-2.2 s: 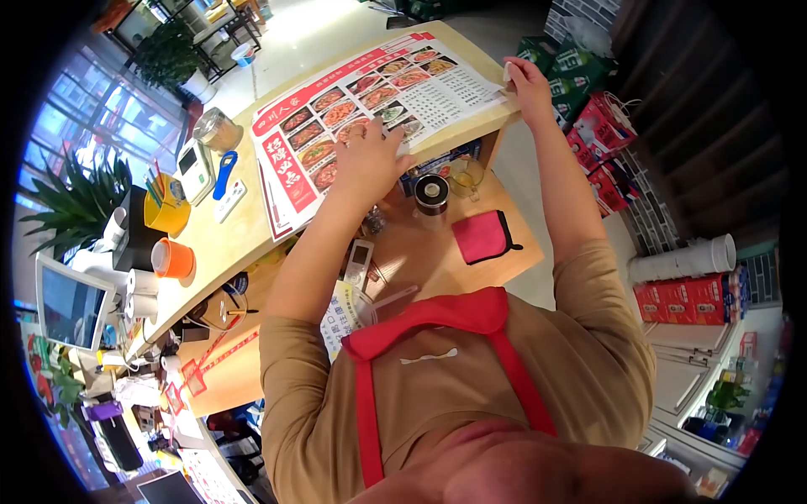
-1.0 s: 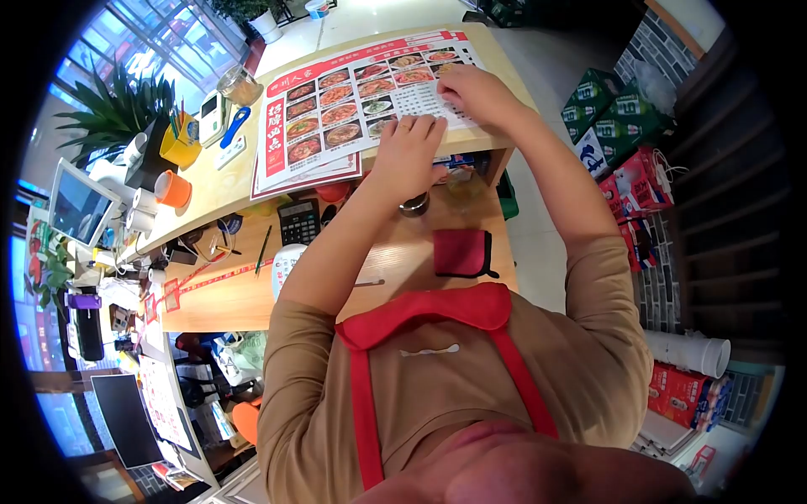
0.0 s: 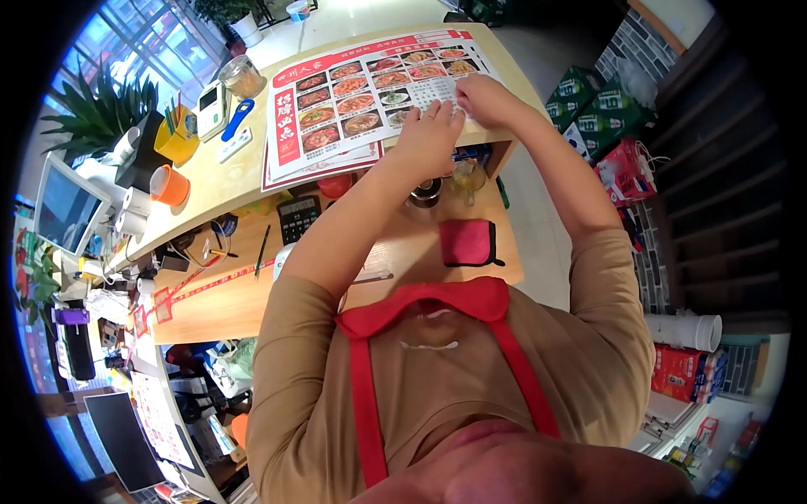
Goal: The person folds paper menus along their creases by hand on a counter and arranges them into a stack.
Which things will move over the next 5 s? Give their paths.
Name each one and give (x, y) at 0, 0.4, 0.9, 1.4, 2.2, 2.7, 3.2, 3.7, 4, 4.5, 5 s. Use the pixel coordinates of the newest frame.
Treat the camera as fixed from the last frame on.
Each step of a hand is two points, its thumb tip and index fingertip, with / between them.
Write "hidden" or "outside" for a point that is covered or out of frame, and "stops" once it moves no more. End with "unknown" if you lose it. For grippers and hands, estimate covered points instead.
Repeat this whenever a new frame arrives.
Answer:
left hand: (448, 161)/(458, 112) (447, 164)/(458, 112) (447, 165)/(458, 110) (446, 165)/(458, 112) (444, 163)/(461, 111) (444, 165)/(461, 111) (445, 164)/(461, 111) (448, 162)/(457, 108) (423, 155)/(429, 110) (349, 172)/(338, 132) (315, 154)/(302, 131)
right hand: (461, 97)/(464, 94) (458, 96)/(461, 93) (462, 99)/(462, 94) (463, 99)/(462, 93) (488, 65)/(491, 66) (487, 94)/(488, 90) (470, 94)/(472, 94) (465, 103)/(466, 98) (466, 102)/(468, 99) (466, 100)/(468, 96) (473, 93)/(474, 90)

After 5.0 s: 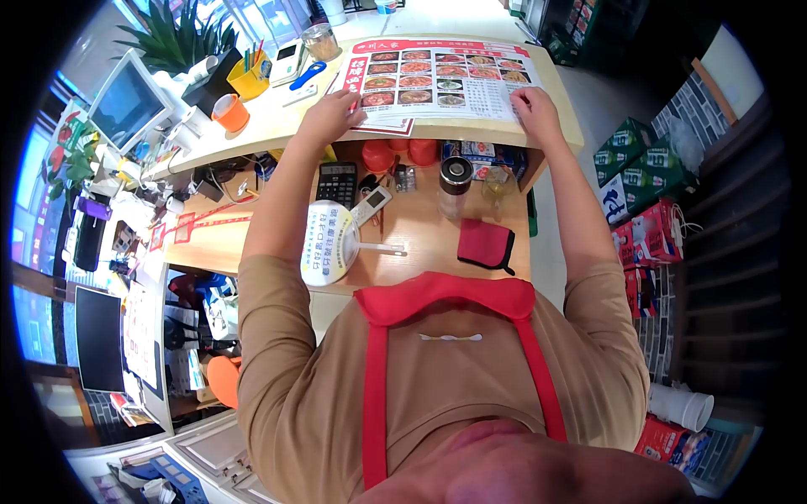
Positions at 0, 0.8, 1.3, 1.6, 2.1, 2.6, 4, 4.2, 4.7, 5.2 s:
small white wad: hidden hidden hidden (518, 117) (298, 228) (268, 145) hidden hidden hidden hidden
left hand: (365, 115)/(360, 95) (394, 133)/(391, 99) (373, 155)/(364, 131) (252, 275)/(240, 272) (246, 370)/(248, 372) (263, 386)/(263, 388) (143, 369)/(143, 379) (137, 358)/(141, 363) (132, 371)/(128, 366) (138, 372)/(137, 368)
right hand: (514, 98)/(516, 96) (518, 99)/(519, 97) (548, 98)/(546, 95) (517, 118)/(515, 114) (297, 221)/(294, 225) (270, 149)/(267, 142) (158, 274)/(158, 263) (150, 282)/(151, 273) (145, 279)/(145, 276) (144, 278)/(143, 278)

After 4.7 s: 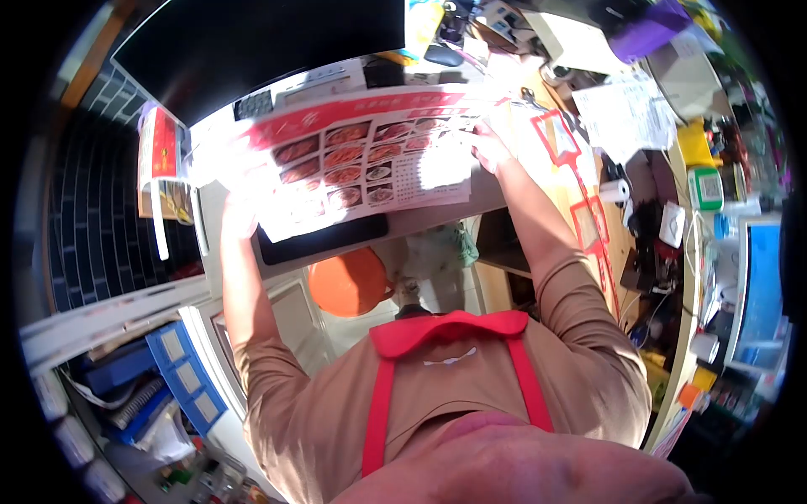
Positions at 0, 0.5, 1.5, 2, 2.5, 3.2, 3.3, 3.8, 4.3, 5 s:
single red and white picture menu: (666, 447) (666, 447) (666, 447) (666, 447) (666, 447) (669, 449) (666, 456) (652, 478) (652, 478) hidden
stack of red and white picture menus: (363, 161) (384, 171) (674, 399) (682, 418) (677, 419) (722, 443) (717, 444) (691, 434) (689, 419) (671, 445)
left hand: (267, 194)/(262, 168) (275, 206)/(273, 182) (668, 383)/(676, 357) (713, 362)/(715, 348) (715, 366)/(716, 356) (718, 451)/(718, 450) (715, 451)/(714, 451) (700, 425)/(701, 416) (691, 424)/(695, 411) (682, 446)/(684, 434)
right hand: (457, 135)/(454, 120) (477, 157)/(468, 144) (674, 421)/(675, 411) (666, 476)/(669, 465) (663, 481)/(665, 470) (661, 456)/(665, 450) (657, 452)/(662, 447) (668, 418)/(680, 411) (666, 409)/(675, 398) (608, 482)/(615, 477)

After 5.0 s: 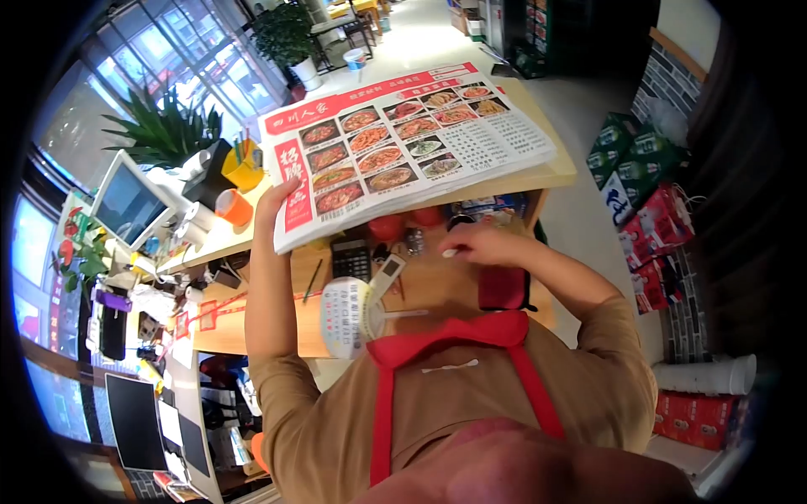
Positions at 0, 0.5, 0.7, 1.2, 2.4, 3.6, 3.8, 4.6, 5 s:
stack of red and white picture menus: (403, 145) (426, 148) stops
small white wad: (450, 253) (539, 244) (534, 232) (526, 188) hidden hidden hidden hidden hidden
left hand: (294, 181)/(305, 173) (342, 150)/(344, 146) (338, 155)/(329, 138) (454, 189)/(468, 163) (490, 165)/(489, 142) unknown
right hand: (456, 260)/(441, 251) (542, 247)/(532, 239) (539, 235)/(530, 227) (532, 188)/(521, 184) (487, 122)/(488, 119) (477, 117)/(478, 116) stops

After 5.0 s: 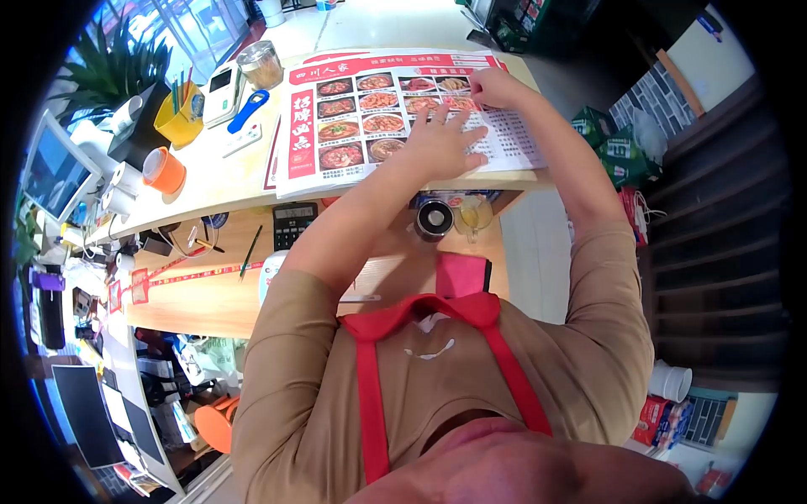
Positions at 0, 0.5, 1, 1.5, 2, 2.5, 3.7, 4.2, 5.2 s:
right hand: (474, 92)/(474, 91) (469, 88)/(470, 86) (494, 69)/(498, 67) (529, 143)/(530, 140) (529, 137)/(532, 135) (526, 133)/(527, 131) (531, 142)/(532, 141) (533, 144)/(535, 143) (548, 144)/(549, 142)

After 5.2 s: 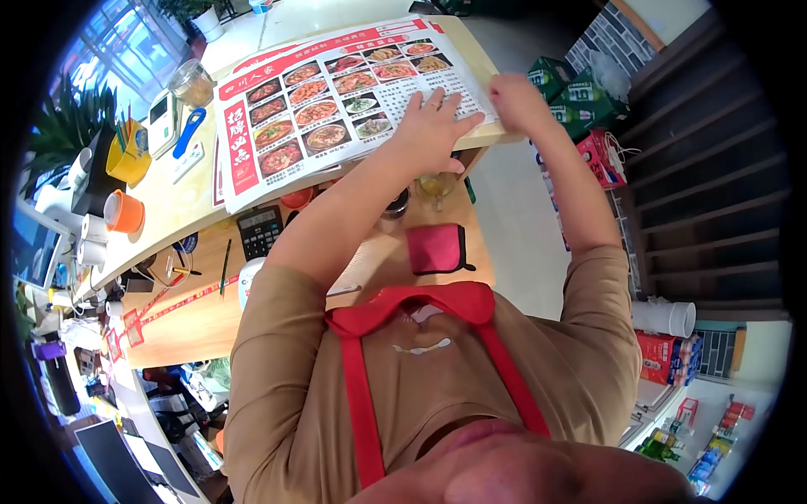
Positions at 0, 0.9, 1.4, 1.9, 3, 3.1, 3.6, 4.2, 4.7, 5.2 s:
right hand: (493, 96)/(495, 94) (489, 90)/(489, 87) (481, 101)/(481, 98) (479, 98)/(480, 93) (483, 98)/(483, 95) (486, 89)/(486, 87) (472, 96)/(475, 92) (410, 95)/(413, 94) (341, 128)/(339, 122) (370, 99)/(371, 99)

